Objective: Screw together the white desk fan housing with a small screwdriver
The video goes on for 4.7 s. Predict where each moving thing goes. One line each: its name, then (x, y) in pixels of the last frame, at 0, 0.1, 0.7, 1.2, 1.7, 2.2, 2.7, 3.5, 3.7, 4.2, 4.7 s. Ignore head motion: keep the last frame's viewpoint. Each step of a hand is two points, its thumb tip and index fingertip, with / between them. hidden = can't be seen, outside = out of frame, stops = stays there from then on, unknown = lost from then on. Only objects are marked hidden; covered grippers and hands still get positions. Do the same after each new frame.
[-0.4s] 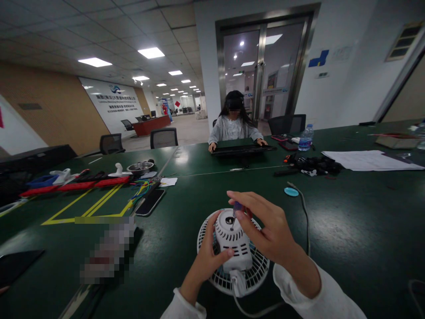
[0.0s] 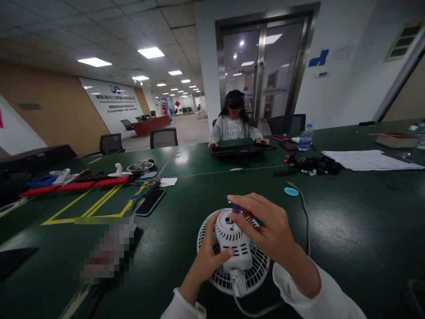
right hand: (233, 214)/(227, 201) (235, 213)/(228, 200) (238, 213)/(228, 201) (241, 213)/(230, 200) (235, 213)/(229, 204) (237, 211)/(232, 201) (235, 212)/(235, 204) (237, 213)/(230, 203) (237, 211)/(233, 202) (235, 211)/(230, 202) (239, 212)/(227, 198)

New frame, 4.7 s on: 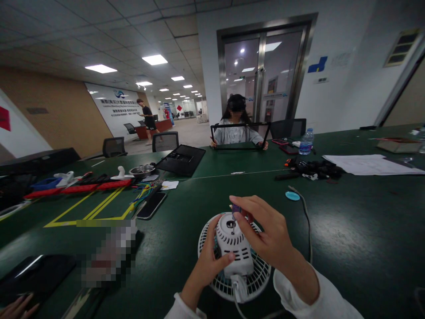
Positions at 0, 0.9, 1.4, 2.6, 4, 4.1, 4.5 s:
small purple-handled screwdriver: (236, 213) (237, 213) (236, 213) (276, 192) (247, 205) (247, 205) (246, 210)
right hand: (240, 215)/(229, 202) (237, 216)/(229, 203) (240, 216)/(230, 203) (278, 183)/(285, 175) (245, 197)/(247, 190) (246, 198)/(245, 191) (245, 207)/(238, 198)

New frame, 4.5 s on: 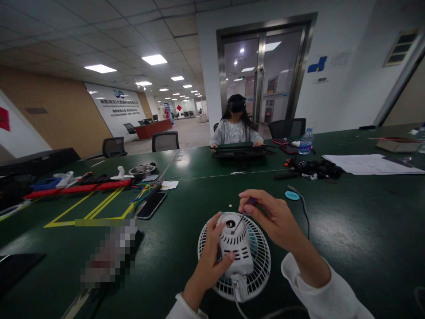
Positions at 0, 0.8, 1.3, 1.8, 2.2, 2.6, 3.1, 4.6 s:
left hand: (232, 253)/(225, 222) (234, 257)/(235, 239) (234, 257)/(228, 229) (234, 256)/(228, 230) (234, 256)/(228, 229) (234, 257)/(228, 230) (234, 256)/(229, 230) (233, 256)/(231, 233)
right hand: (245, 207)/(238, 198) (250, 198)/(245, 190) (248, 203)/(242, 195) (245, 206)/(238, 196) (243, 211)/(233, 200) (250, 215)/(233, 196) (247, 214)/(233, 194) (240, 212)/(233, 196)

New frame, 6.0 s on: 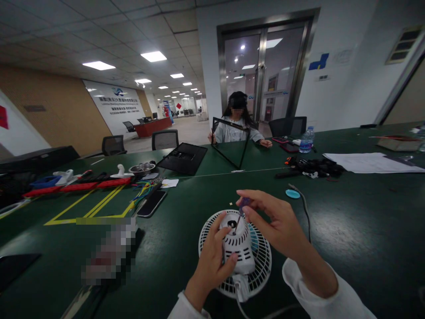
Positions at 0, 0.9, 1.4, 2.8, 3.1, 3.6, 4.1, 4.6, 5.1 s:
small purple-handled screwdriver: (242, 210) (245, 208) (262, 195) (287, 211) stops
light blue fan knob: (293, 193) (293, 193) hidden (289, 198) (245, 209) (226, 225) stops
left hand: (235, 253)/(231, 229) (236, 253)/(235, 235) (235, 253)/(234, 236) (235, 252)/(219, 216) stops
right hand: (247, 210)/(237, 195) (245, 205)/(243, 195) (265, 193)/(266, 180) (283, 194)/(284, 191) (247, 209)/(244, 205) (228, 224)/(226, 228) (228, 223)/(224, 218) (237, 225)/(224, 220) (237, 227)/(225, 220)

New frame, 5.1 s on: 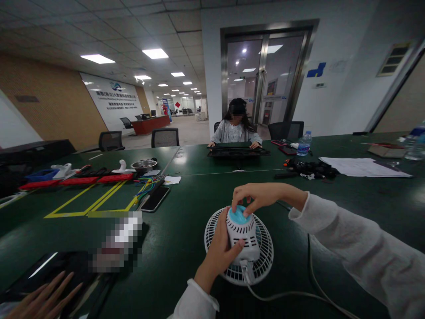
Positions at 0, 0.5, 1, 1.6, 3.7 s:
right hand: (245, 219)/(233, 213) (235, 215)/(242, 214) (239, 217)/(232, 207) (247, 217)/(233, 214) (224, 230)/(228, 205)

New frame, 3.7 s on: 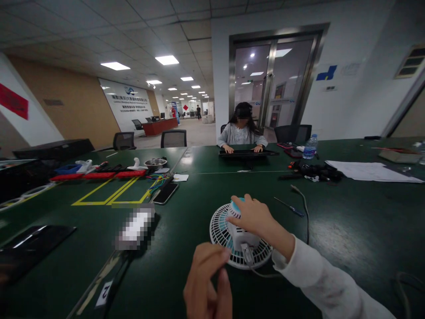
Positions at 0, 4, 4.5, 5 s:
white desk fan: (241, 236) (266, 213) (228, 225) (230, 223)
light blue fan knob: (236, 206) (345, 214) (336, 215) (327, 216)
left hand: (223, 263)/(227, 252) (250, 212)/(246, 206) (209, 224)/(210, 218) (207, 220)/(202, 220)
right hand: (227, 218)/(232, 198) (344, 210)/(336, 210) unknown

